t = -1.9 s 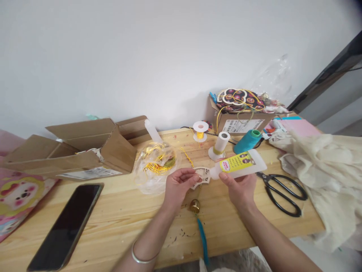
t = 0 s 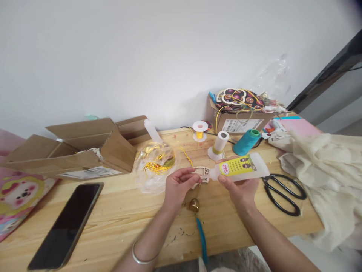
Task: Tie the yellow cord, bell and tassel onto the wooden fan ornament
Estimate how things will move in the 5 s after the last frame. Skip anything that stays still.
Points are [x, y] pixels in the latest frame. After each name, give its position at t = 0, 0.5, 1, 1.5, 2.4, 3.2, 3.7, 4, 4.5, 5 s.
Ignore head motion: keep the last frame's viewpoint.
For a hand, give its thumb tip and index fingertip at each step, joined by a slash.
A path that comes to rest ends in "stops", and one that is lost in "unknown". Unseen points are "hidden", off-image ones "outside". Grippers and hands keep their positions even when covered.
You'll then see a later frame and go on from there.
glue bottle with yellow label: [240, 167] [240, 166] [240, 167] [241, 167] [241, 168] [241, 169] [252, 164] [262, 164] [268, 164] [271, 164]
left hand: [199, 176]/[195, 171] [199, 175]/[199, 173] [200, 175]/[200, 178] [200, 175]/[200, 180] [201, 176]/[201, 178] [200, 174]/[200, 177] [194, 171]/[195, 175] [200, 172]/[198, 174] [199, 173]/[199, 176] [192, 174]/[195, 168]
right hand: [218, 174]/[226, 161] [219, 173]/[225, 162] [218, 174]/[226, 162] [218, 173]/[228, 160] [218, 174]/[229, 160] [218, 176]/[230, 161] [227, 170]/[236, 160] [236, 168]/[244, 157] [242, 169]/[249, 157] [247, 166]/[254, 153]

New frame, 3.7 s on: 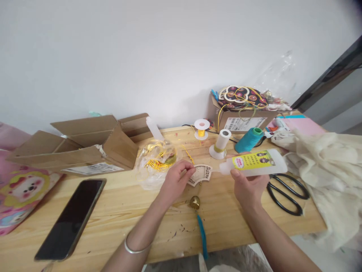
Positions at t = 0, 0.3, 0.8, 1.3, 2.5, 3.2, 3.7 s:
glue bottle with yellow label: [254, 162] [264, 162] [271, 162] [274, 162] [263, 159] [273, 144] [264, 147]
left hand: [195, 169]/[196, 173] [201, 170]/[199, 172] [201, 170]/[200, 174] [193, 172]/[196, 166] [168, 169]/[170, 164] [194, 188]/[188, 163] [200, 186]/[194, 159]
right hand: [228, 168]/[238, 158] [238, 165]/[246, 155] [243, 166]/[251, 155] [249, 164]/[257, 151] [282, 162]/[257, 147] [289, 153]/[266, 130] [280, 152]/[256, 133]

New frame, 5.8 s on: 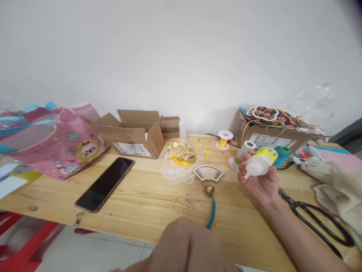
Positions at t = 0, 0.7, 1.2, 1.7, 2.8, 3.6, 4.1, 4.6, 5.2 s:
wooden fan ornament with cord, bell and tassel: [208, 173] [208, 173] [208, 173] [210, 173] [208, 170] [202, 159] [201, 157] [201, 159] [201, 161]

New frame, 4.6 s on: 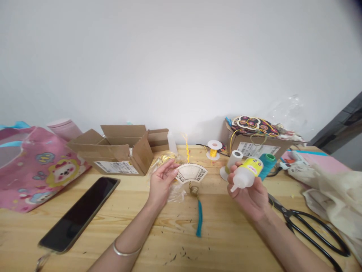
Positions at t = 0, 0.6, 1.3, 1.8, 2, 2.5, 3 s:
wooden fan ornament with cord, bell and tassel: [191, 172] [192, 175] [192, 175] [190, 172] [188, 172] [140, 201] [193, 194]
left hand: [179, 169]/[174, 159] [180, 171]/[177, 161] [181, 171]/[178, 162] [175, 169]/[172, 159] [171, 169]/[167, 158] [158, 170]/[160, 159] [186, 179]/[185, 169]

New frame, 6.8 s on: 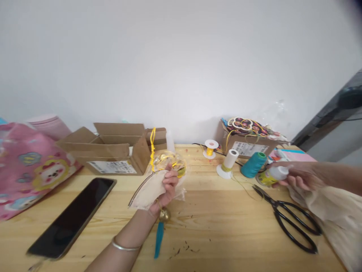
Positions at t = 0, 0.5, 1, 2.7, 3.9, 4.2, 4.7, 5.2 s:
wooden fan ornament with cord, bell and tassel: [149, 190] [153, 187] [162, 187] [164, 183] [165, 183] [168, 187] [195, 169] [207, 183]
left hand: [168, 172]/[168, 164] [168, 173]/[170, 159] [177, 177]/[182, 164] [175, 174]/[183, 162] [177, 174]/[185, 165] [179, 176]/[185, 168] [171, 168]/[181, 167] [179, 173]/[194, 171]

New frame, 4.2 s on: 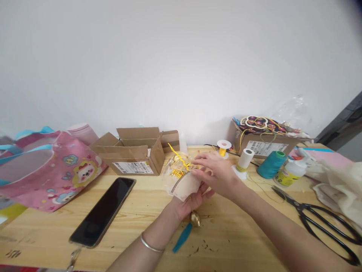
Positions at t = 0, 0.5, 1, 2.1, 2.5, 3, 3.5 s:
wooden fan ornament with cord, bell and tassel: [186, 185] [212, 167] [224, 180] [224, 199] [204, 155] [206, 146] [217, 140]
left hand: [195, 174]/[200, 167] [187, 166]/[197, 166] [196, 171]/[209, 169] unknown
right hand: [194, 171]/[192, 167] [218, 148]/[211, 153] [230, 158]/[224, 162] [207, 177]/[208, 184] [203, 130]/[203, 137] [206, 125]/[211, 136] [221, 107]/[215, 123]

